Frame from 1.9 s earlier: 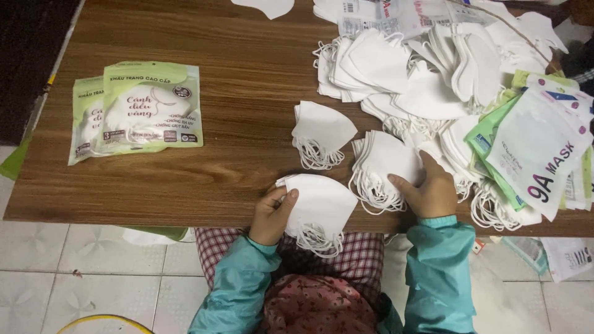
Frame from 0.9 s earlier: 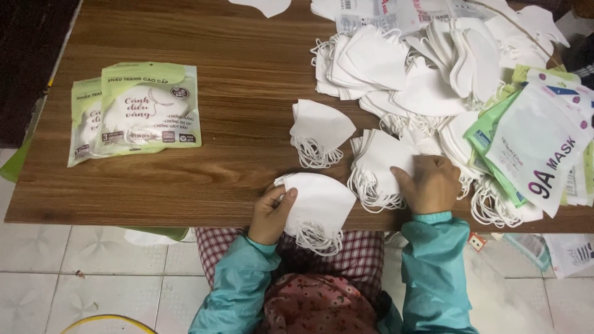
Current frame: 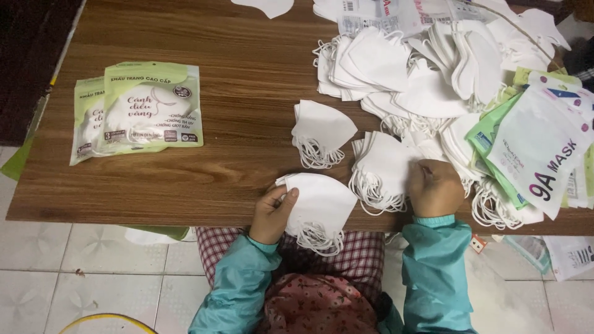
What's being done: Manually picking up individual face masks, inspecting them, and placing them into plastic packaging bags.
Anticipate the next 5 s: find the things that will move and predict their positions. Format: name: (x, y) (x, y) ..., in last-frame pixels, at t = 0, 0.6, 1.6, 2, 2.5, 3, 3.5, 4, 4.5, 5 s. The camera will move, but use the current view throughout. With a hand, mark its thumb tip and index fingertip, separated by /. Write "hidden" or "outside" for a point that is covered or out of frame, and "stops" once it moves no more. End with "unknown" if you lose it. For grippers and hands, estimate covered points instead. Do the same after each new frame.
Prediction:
white face mask: (387, 163) (388, 164) (386, 164) (404, 161) (320, 204) hidden hidden hidden hidden hidden
white face mask: hidden hidden hidden hidden (385, 167) (385, 167) (386, 165) (340, 197) (319, 204) hidden
right hand: (419, 167)/(420, 165) (399, 173)/(416, 159) (405, 175)/(414, 162) (433, 160)/(438, 155) (338, 192)/(339, 187) (386, 172)/(405, 160) (399, 173)/(418, 153) (354, 184)/(358, 173) (334, 195)/(336, 189) (387, 181)/(414, 161)

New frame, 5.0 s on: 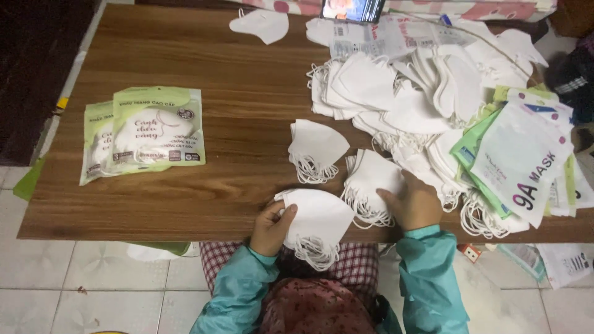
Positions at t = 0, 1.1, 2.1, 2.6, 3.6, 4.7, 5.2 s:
stack of white face masks: (316, 222) (330, 159) (316, 186) (290, 219) (292, 225) (305, 218) (306, 221)
white face mask: (377, 180) (393, 154) (320, 179) hidden hidden hidden hidden
white face mask: hidden hidden (388, 182) (388, 182) (388, 182) (377, 192) (309, 218)
left hand: (292, 208)/(296, 204) (315, 140)/(313, 142) (292, 176)/(297, 159) (266, 209)/(250, 181) (283, 218)/(288, 206) (294, 207)/(299, 198) (291, 206)/(297, 208)
right hand: (380, 193)/(404, 174) (406, 155)/(409, 145) (338, 178)/(338, 173) (301, 213)/(306, 188) (320, 197)/(320, 182) (400, 187)/(408, 180) (330, 204)/(332, 194)

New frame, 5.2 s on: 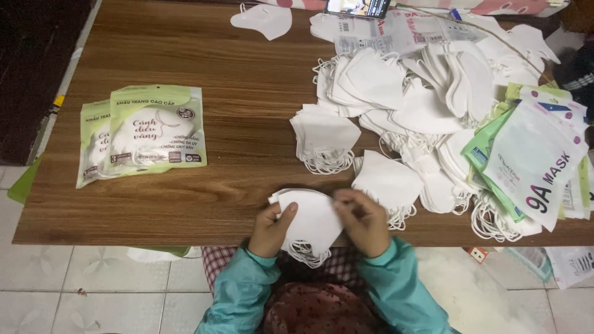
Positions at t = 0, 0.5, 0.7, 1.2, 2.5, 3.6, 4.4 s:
white face mask: (389, 180) (380, 180) (380, 181) (382, 182) (312, 218) hidden hidden
right hand: (332, 205)/(334, 194) (375, 196)/(405, 169) (374, 197)/(405, 169) (407, 180)/(410, 175) (334, 203)/(332, 200) (381, 185)/(401, 161) (401, 178)/(409, 168)

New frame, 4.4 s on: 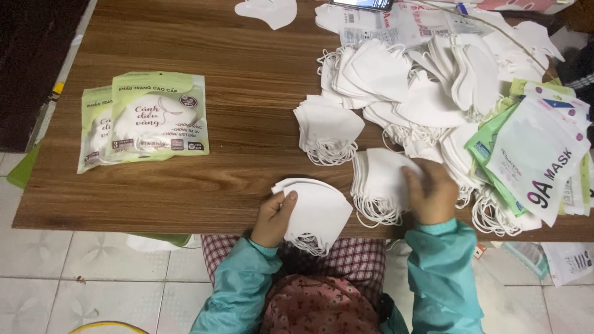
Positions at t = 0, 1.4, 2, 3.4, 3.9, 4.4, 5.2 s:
white face mask: (389, 176) (317, 209) hidden hidden hidden hidden hidden
white face mask: hidden (382, 177) (384, 176) (317, 209) hidden hidden hidden
white face mask: hidden hidden hidden (388, 176) (380, 177) (392, 177) (319, 208)
right hand: (406, 173)/(414, 163) (378, 184)/(401, 157) (408, 169)/(412, 165) (337, 191)/(338, 182) (374, 186)/(400, 160) (414, 171)/(421, 167) (334, 195)/(337, 188)

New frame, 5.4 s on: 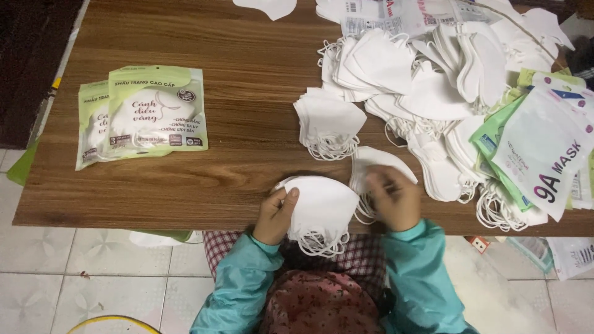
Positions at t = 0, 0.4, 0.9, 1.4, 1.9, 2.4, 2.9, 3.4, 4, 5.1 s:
white face mask: (382, 167) (380, 174) (393, 171) (322, 203) hidden hidden hidden hidden hidden hidden
white face mask: hidden hidden hidden (380, 171) (380, 171) (378, 173) (360, 194) (323, 204) hidden hidden
right hand: (366, 175)/(369, 169) (375, 185)/(398, 157) (415, 170)/(422, 166) (339, 193)/(342, 187) (381, 178)/(400, 160) (383, 183)/(404, 158) (383, 182)/(390, 174) (347, 186)/(350, 180) (375, 188)/(400, 158) (374, 189)/(392, 169)

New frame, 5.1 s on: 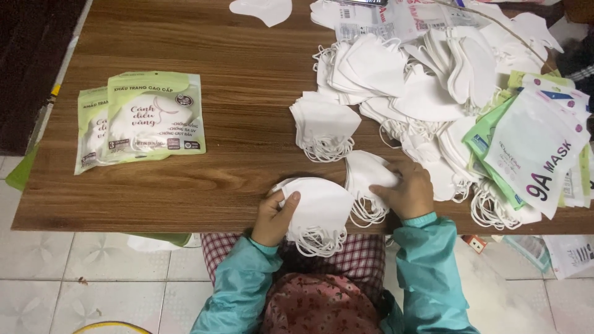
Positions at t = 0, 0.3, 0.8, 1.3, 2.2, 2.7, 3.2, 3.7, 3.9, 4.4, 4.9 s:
stack of white face masks: (317, 211) (318, 210) (317, 210) (316, 210) (321, 212) (321, 209) (326, 179) (337, 154) (341, 136) stops
white face mask: (372, 174) (371, 175) (369, 177) (379, 185) (327, 207) hidden hidden hidden hidden hidden hidden
white face mask: hidden hidden hidden hidden (365, 177) (370, 177) (373, 184) (370, 182) (364, 184) (397, 173) (344, 123)
left hand: (298, 195)/(304, 190) (298, 194)/(303, 190) (298, 196)/(304, 190) (298, 196)/(299, 186) (305, 191)/(305, 180) (305, 186)/(304, 177) (307, 160)/(303, 149) (314, 134)/(313, 125) (317, 116)/(314, 108) (317, 115)/(312, 111) (315, 106)/(316, 106)
right hand: (372, 190)/(389, 170) (374, 183)/(393, 160) (371, 187)/(383, 174) (383, 191)/(395, 174) (371, 177)/(384, 168) (376, 183)/(393, 168) (394, 179)/(395, 175) (371, 188)/(380, 176) (368, 190)/(382, 170) (402, 179)/(412, 169) (354, 122)/(358, 116)

